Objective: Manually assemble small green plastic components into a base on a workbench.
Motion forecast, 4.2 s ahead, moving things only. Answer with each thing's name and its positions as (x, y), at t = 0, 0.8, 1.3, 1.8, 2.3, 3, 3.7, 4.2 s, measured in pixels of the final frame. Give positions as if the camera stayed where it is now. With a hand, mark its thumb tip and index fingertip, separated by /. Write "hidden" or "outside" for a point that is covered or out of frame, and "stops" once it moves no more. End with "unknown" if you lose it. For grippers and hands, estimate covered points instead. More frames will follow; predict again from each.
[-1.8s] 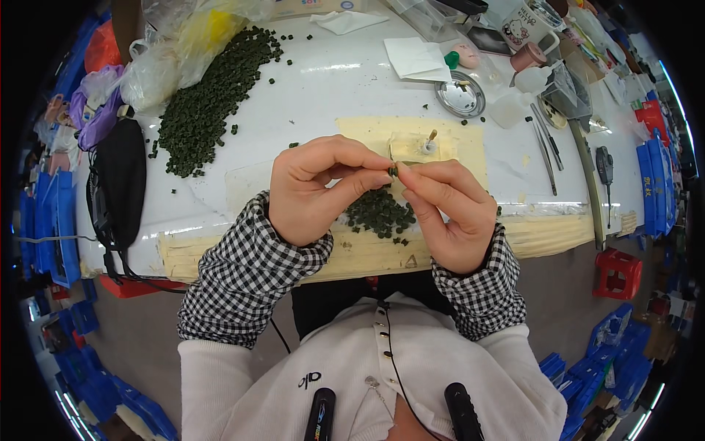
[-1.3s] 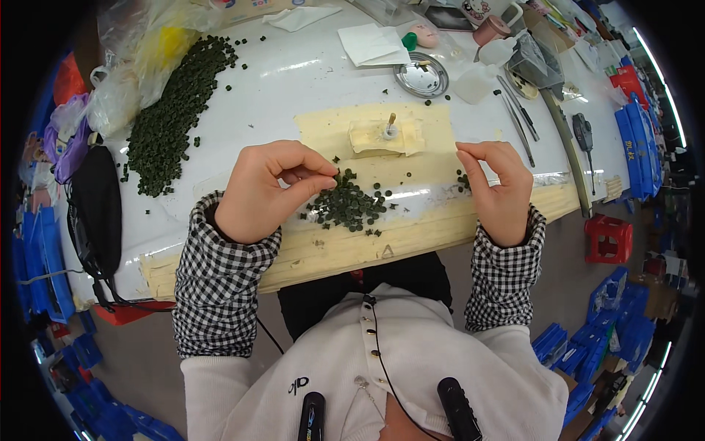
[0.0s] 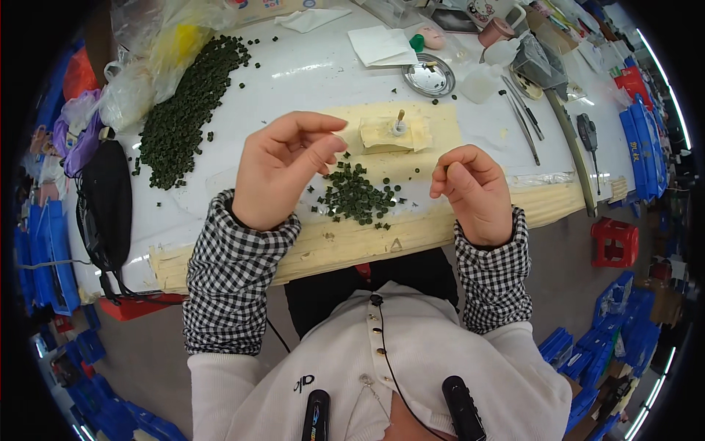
small dark green plastic base: hidden (367, 168) (369, 174) (363, 160) (362, 158) (363, 161) (362, 154) (362, 155)
small dark green plastic cap: hidden (399, 168) (374, 175) (367, 162) (366, 158) (367, 161) (366, 153) (365, 154)
left hand: (333, 139)/(340, 128) (356, 176)/(366, 156) (355, 180)/(366, 165) (351, 170)/(358, 153) (351, 168)/(356, 148) (350, 172)/(358, 156) (349, 164)/(353, 148) (350, 164)/(354, 148)
right hand: (454, 168)/(439, 160) (399, 184)/(394, 157) (384, 185)/(376, 164) (380, 183)/(372, 157) (378, 185)/(368, 156) (383, 185)/(369, 161) (407, 124)/(411, 113) (416, 119)/(420, 110)

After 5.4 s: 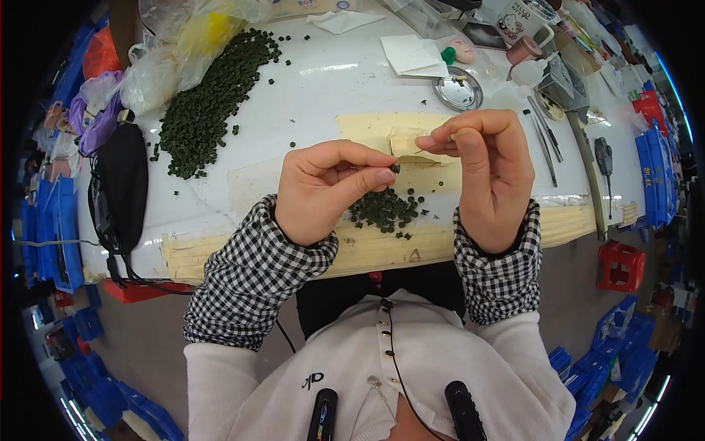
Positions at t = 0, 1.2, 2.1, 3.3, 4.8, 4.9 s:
thin wooden glue applicator stick: (449, 138) (432, 131) stops
right hand: (458, 132)/(452, 130) (405, 177)/(407, 164) (406, 177)/(408, 165) (403, 184)/(395, 160) (407, 192)/(399, 163) (407, 192)/(399, 163)

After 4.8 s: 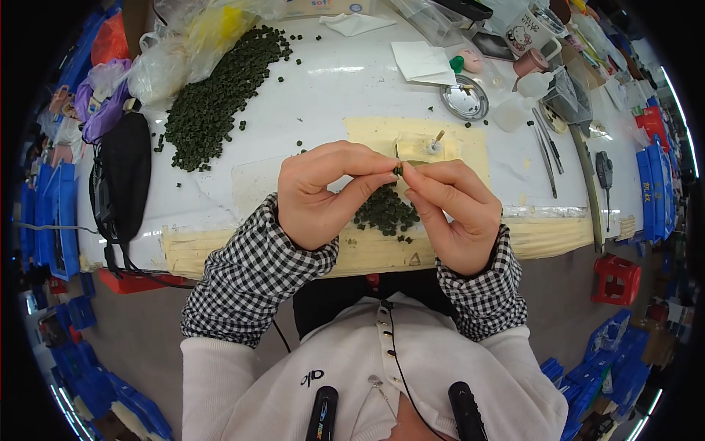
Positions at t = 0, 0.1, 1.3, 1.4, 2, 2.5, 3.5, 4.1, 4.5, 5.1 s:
left hand: (380, 179)/(391, 162) (380, 179)/(392, 162) (382, 182)/(392, 165) (383, 182)/(395, 166) (347, 181)/(351, 170) (284, 128)/(281, 119) (346, 142)/(345, 131) (401, 172)/(414, 159) (402, 175)/(413, 161) (402, 182)/(411, 164)
right hand: (412, 196)/(406, 167) (412, 196)/(406, 167) (413, 198)/(406, 171) (415, 199)/(410, 172) (490, 208)/(492, 193) (489, 184)/(492, 180) (485, 194)/(487, 182) (442, 194)/(434, 174) (438, 186)/(430, 171) (427, 188)/(428, 175)

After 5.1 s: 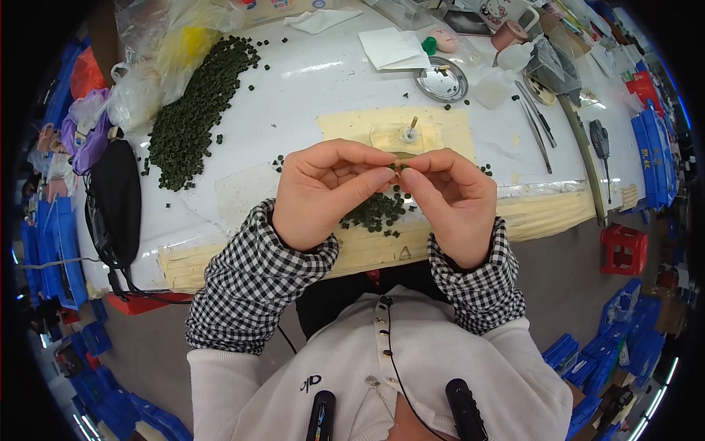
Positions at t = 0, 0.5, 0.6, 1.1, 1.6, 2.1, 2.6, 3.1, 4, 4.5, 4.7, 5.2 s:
small dark green plastic base: (392, 168) (391, 165) (391, 165) (390, 163) (385, 159) (387, 162) (388, 165) (387, 162) (385, 157) (385, 156) (384, 157) (380, 151)
small dark green plastic cap: (403, 168) (401, 167) (401, 166) (393, 161) (390, 159) (391, 161) (392, 165) (391, 162) (388, 157) (389, 156) (387, 156) (383, 151)
thin wooden glue applicator stick: (413, 123) (413, 123) (413, 123) (413, 123) (413, 123) (413, 123) (413, 123) (410, 123) (418, 137) (407, 142) (429, 126) (410, 125)
right hand: (406, 179)/(405, 166) (406, 180)/(403, 166) (406, 177)/(402, 165) (404, 185)/(398, 163) (403, 188)/(396, 162) (405, 190)/(396, 163) (405, 192)/(396, 167) (420, 127)/(425, 120) (428, 130)/(432, 124) (423, 129)/(418, 127) (436, 118)/(434, 118) (427, 122)/(429, 108)

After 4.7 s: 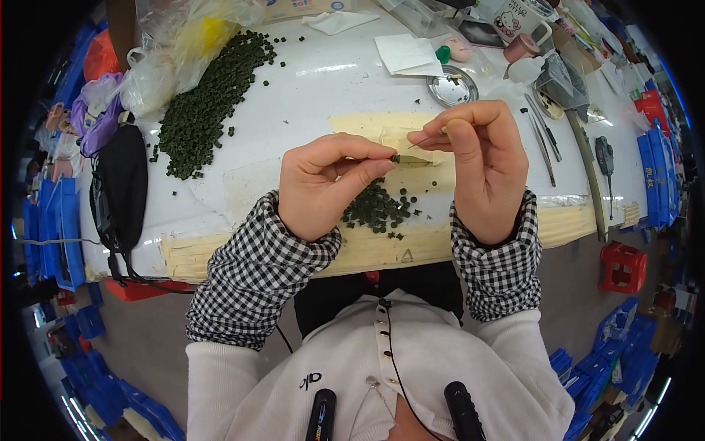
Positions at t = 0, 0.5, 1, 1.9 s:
thin wooden glue applicator stick: (441, 131) (422, 130) stops
right hand: (448, 124)/(445, 124) (438, 128)/(440, 114) (406, 182)/(400, 152) (412, 182)/(402, 153)

